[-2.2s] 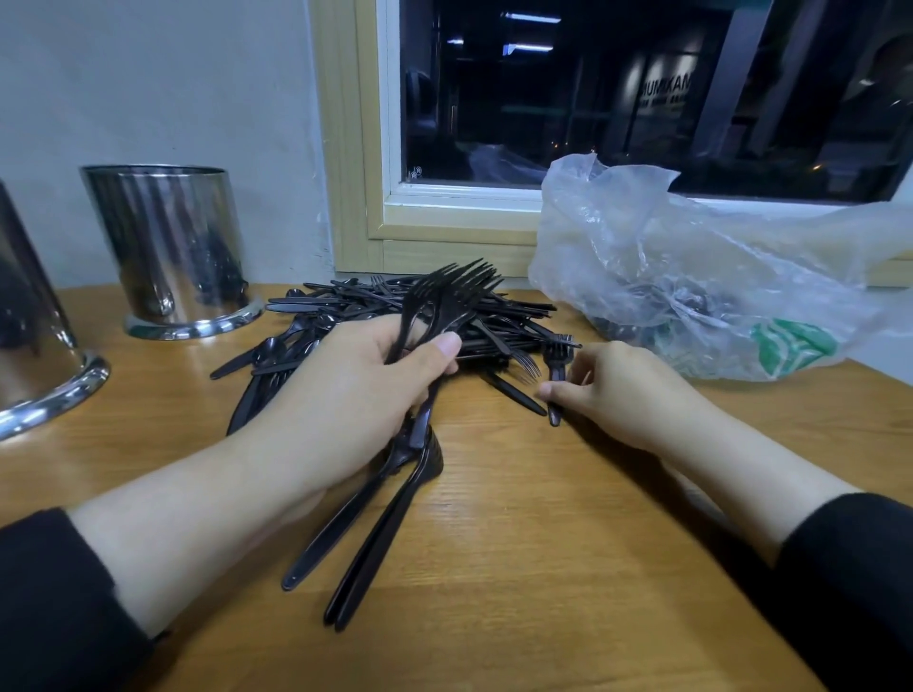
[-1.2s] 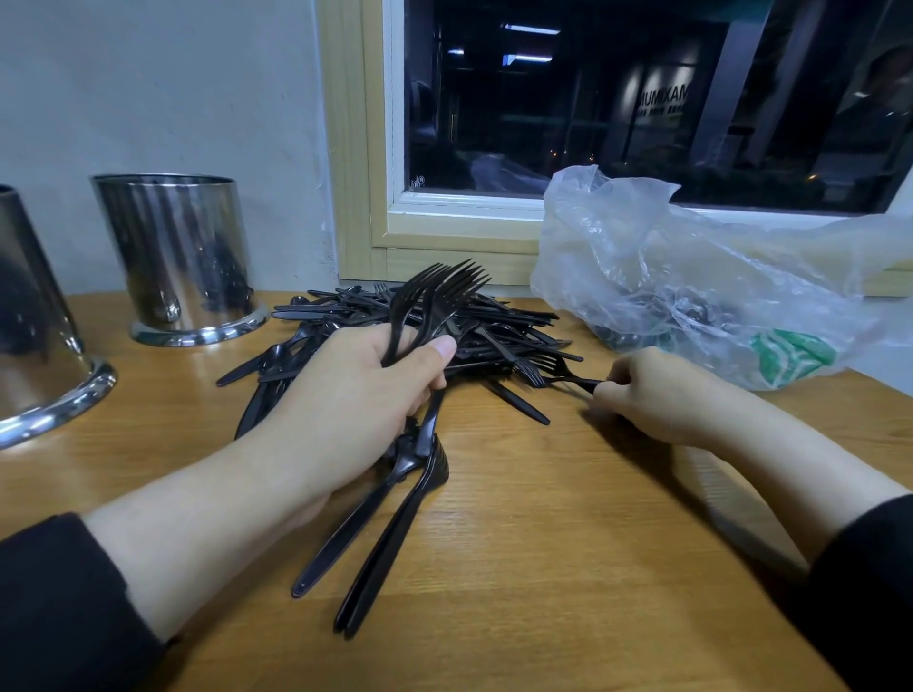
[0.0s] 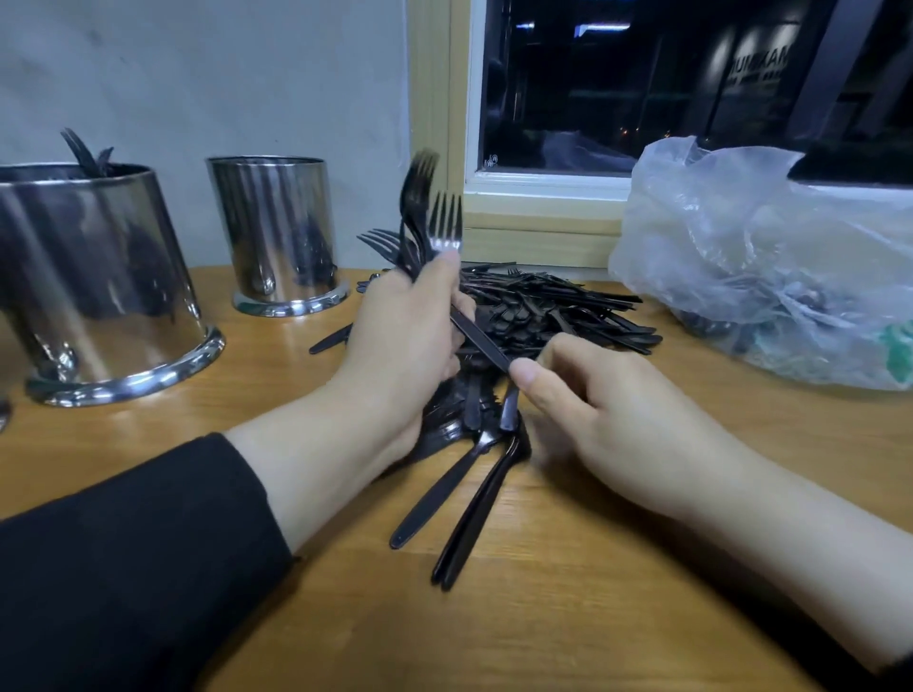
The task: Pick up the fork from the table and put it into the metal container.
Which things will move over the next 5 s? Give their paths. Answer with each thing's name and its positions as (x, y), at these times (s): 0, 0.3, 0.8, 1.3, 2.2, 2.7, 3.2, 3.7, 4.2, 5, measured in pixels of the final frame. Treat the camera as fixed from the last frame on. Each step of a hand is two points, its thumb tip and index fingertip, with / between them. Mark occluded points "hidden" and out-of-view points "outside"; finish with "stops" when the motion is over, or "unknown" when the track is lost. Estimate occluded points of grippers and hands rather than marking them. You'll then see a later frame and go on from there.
bunch of black plastic forks: (425, 264) (412, 260) (446, 286) (455, 295) (373, 283) (438, 328) (387, 302) (381, 300) (434, 335) (392, 293)
black plastic fork: (482, 502) (481, 503) (563, 373) hidden hidden hidden hidden hidden hidden hidden
black plastic fork: (449, 482) (449, 482) (449, 482) (449, 482) (475, 412) hidden hidden hidden hidden hidden
black plastic fork: hidden hidden hidden hidden hidden hidden hidden (460, 450) (462, 396) hidden
left hand: (454, 256)/(462, 309) (440, 236)/(458, 283) (490, 272)/(497, 293) (502, 292)/(502, 323) (411, 274)/(417, 319) (470, 342)/(448, 377) (422, 296)/(407, 332) (418, 289)/(417, 324) (474, 348)/(466, 378) (426, 304)/(393, 332)
right hand: (515, 360)/(544, 399) (486, 426)/(552, 456) (579, 307)/(608, 367) (556, 294)/(546, 316) (518, 402)/(505, 397) (515, 332)/(532, 294) (493, 440)/(465, 388) (514, 402)/(499, 399) (535, 340)/(521, 335) (460, 408)/(455, 377)

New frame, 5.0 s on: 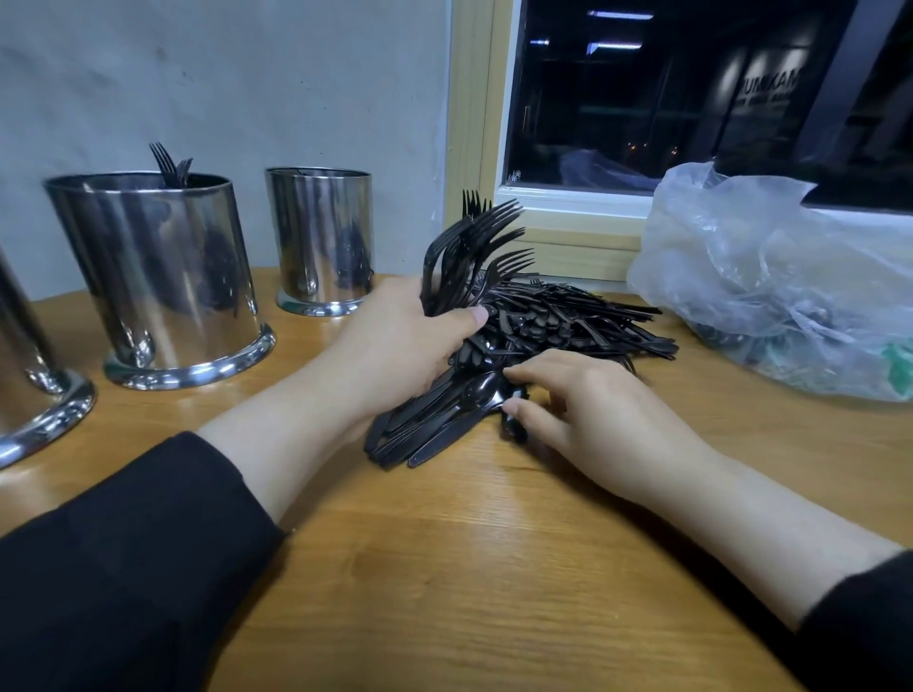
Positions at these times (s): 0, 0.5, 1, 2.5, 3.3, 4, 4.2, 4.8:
bunch of black plastic forks: (454, 297) (452, 294) (448, 289) (541, 374) (568, 361) (389, 207) (274, 74) (172, 180)
black plastic fork: (464, 425) (478, 430) (498, 399) hidden hidden hidden hidden hidden
left hand: (481, 308)/(454, 331) (484, 304)/(460, 329) (473, 300)/(462, 322) (611, 373)/(622, 413) (597, 421)/(588, 422) (394, 237)/(370, 213) (186, 157)/(159, 112) (157, 189)/(144, 156)
right hand: (506, 401)/(498, 374) (533, 423)/(502, 383) (553, 387)/(535, 379) (582, 314)/(559, 317) (605, 282)/(602, 277) (363, 89)/(366, 99) outside (108, 70)/(143, 28)

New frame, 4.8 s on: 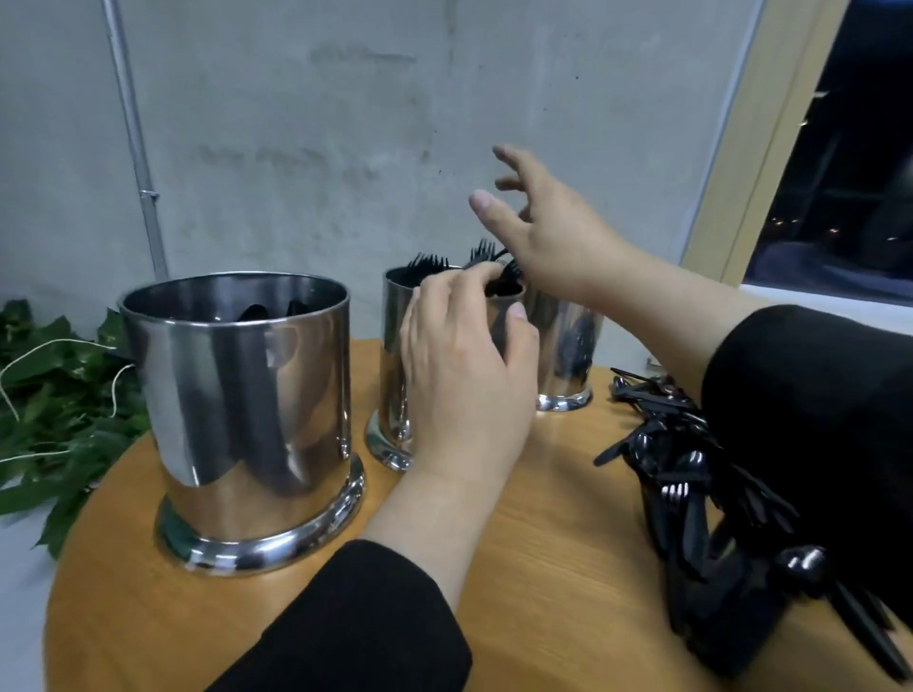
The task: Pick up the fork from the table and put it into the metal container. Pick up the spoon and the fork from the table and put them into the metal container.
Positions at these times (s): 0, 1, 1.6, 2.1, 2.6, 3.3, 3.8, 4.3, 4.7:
bunch of black plastic spoons and forks: hidden hidden (789, 593) (805, 535) (822, 428) (742, 429) (781, 471) (710, 393) (687, 395)
left hand: (512, 307)/(495, 272) (680, 393)/(672, 379) (825, 615)/(780, 592) (812, 549)/(803, 569) (848, 424)/(838, 469) (773, 415)/(775, 437) (812, 406)/(863, 477) (737, 377)/(755, 411) (707, 386)/(730, 410)
right hand: (474, 193)/(491, 153) (749, 427)/(710, 412) (889, 627)/(834, 571) outside/(905, 506) outside outside (880, 396)/(886, 453) outside/(863, 374) (745, 440)/(748, 430)

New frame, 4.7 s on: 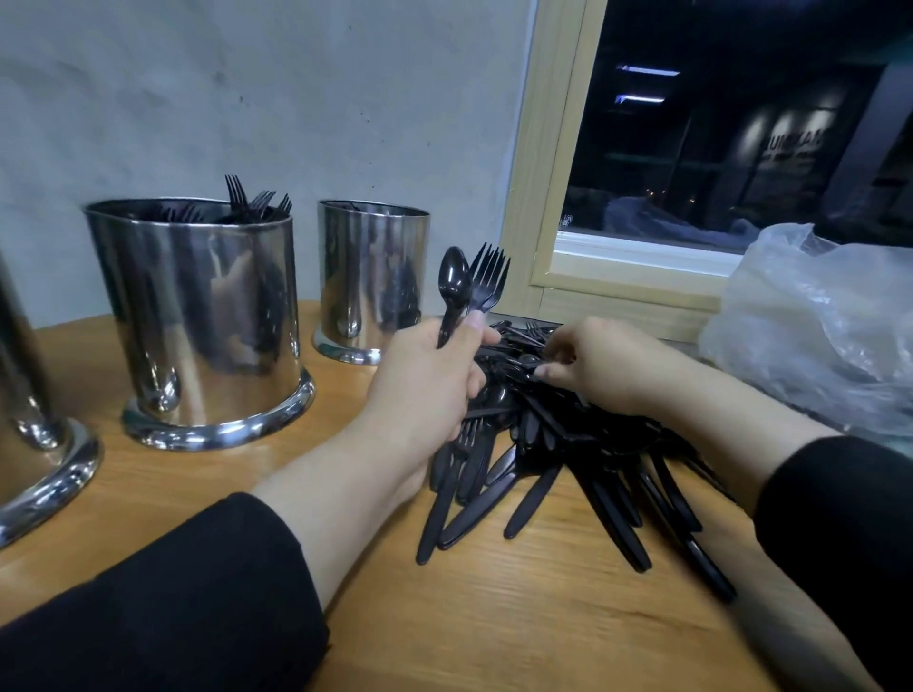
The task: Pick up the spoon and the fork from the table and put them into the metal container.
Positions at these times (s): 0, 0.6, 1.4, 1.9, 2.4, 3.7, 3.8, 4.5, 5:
bunch of black plastic spoons and forks: (456, 325) (457, 327) (483, 341) (503, 346) (507, 344) (445, 328) (446, 328) (442, 329) (449, 334)
left hand: (472, 313)/(497, 337) (469, 323)/(496, 335) (505, 328)/(529, 360) (547, 343)/(559, 376) (538, 364)/(540, 403) (457, 332)/(474, 342) (459, 333)/(479, 338) (454, 332)/(475, 333) (476, 334)/(495, 332)
right hand: (533, 368)/(542, 360) (567, 340)/(548, 333) (536, 279)/(544, 287) (530, 291)/(547, 306) (541, 276)/(541, 260) (531, 367)/(491, 363) (527, 375)/(489, 366) (535, 330)/(527, 335) (512, 269)/(519, 289)

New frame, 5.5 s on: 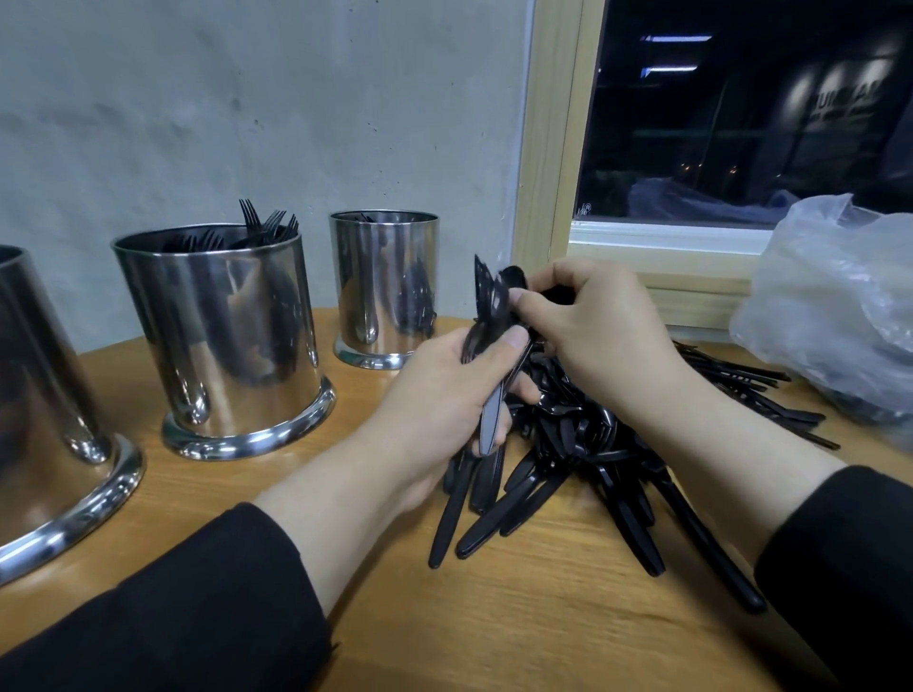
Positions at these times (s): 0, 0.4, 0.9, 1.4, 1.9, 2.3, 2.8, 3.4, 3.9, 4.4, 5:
bunch of black plastic spoons and forks: (485, 342) (457, 347) (424, 332) (436, 335) (468, 344) (482, 339) (479, 328) (502, 339) (586, 394) (458, 315) (452, 310)
black plastic spoon: hidden hidden hidden hidden (502, 352) (512, 325) hidden hidden hidden hidden hidden
black plastic fork: hidden hidden hidden hidden (483, 624) (483, 624) (483, 624) (528, 344) hidden hidden hidden
left hand: (520, 326)/(529, 352) (484, 318)/(487, 356) (437, 322)/(460, 340) (449, 330)/(472, 339) (491, 335)/(512, 349) (522, 339)/(517, 364) (487, 328)/(513, 350) (503, 343)/(522, 373) (602, 413)/(612, 448) (469, 316)/(491, 337) (459, 310)/(481, 331)
right hand: (510, 286)/(518, 307) (541, 264)/(522, 258) (550, 380)/(512, 365) (535, 354)/(527, 361) (526, 266)/(538, 282) (525, 262)/(539, 285) (561, 580)/(579, 550) (646, 414)/(635, 414) (722, 356)/(721, 340) (472, 442)/(478, 438) (460, 442)/(483, 408)

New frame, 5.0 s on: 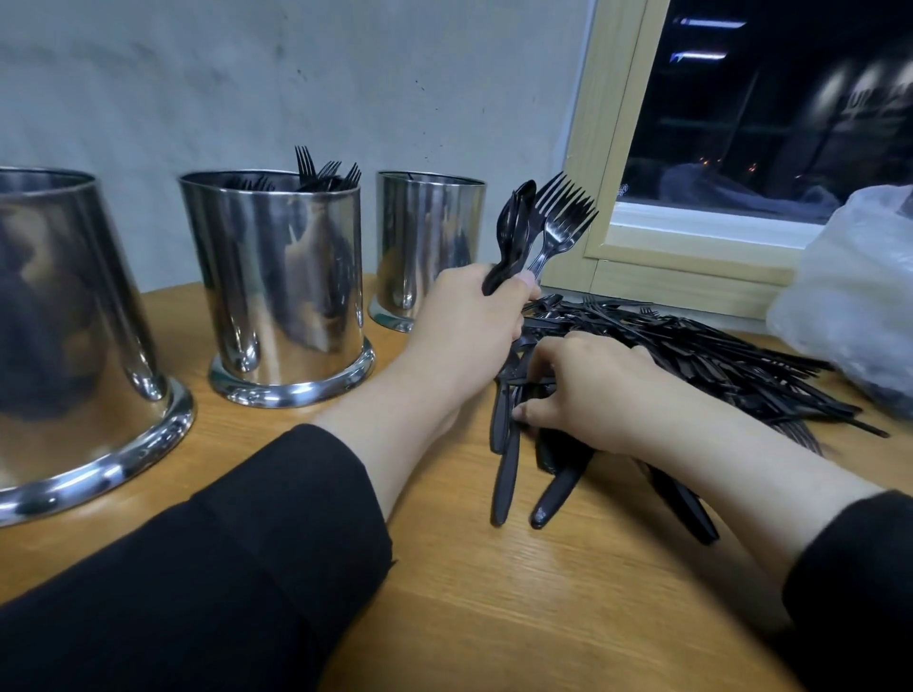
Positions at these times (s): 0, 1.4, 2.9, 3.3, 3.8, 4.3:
bunch of black plastic spoons and forks: (514, 271) (511, 271) (526, 286) (508, 286) (540, 306) (545, 308)
black plastic fork: hidden hidden hidden (565, 366) (567, 326) hidden
left hand: (521, 271)/(541, 294) (516, 269)/(530, 297) (536, 290)/(547, 314) (521, 283)/(522, 318) (559, 311)/(558, 335) (566, 313)/(574, 330)
right hand: (506, 405)/(527, 375) (550, 361)/(555, 364) (595, 375)/(557, 370) (617, 312)/(604, 318) (638, 268)/(635, 268) (621, 244)/(646, 227)

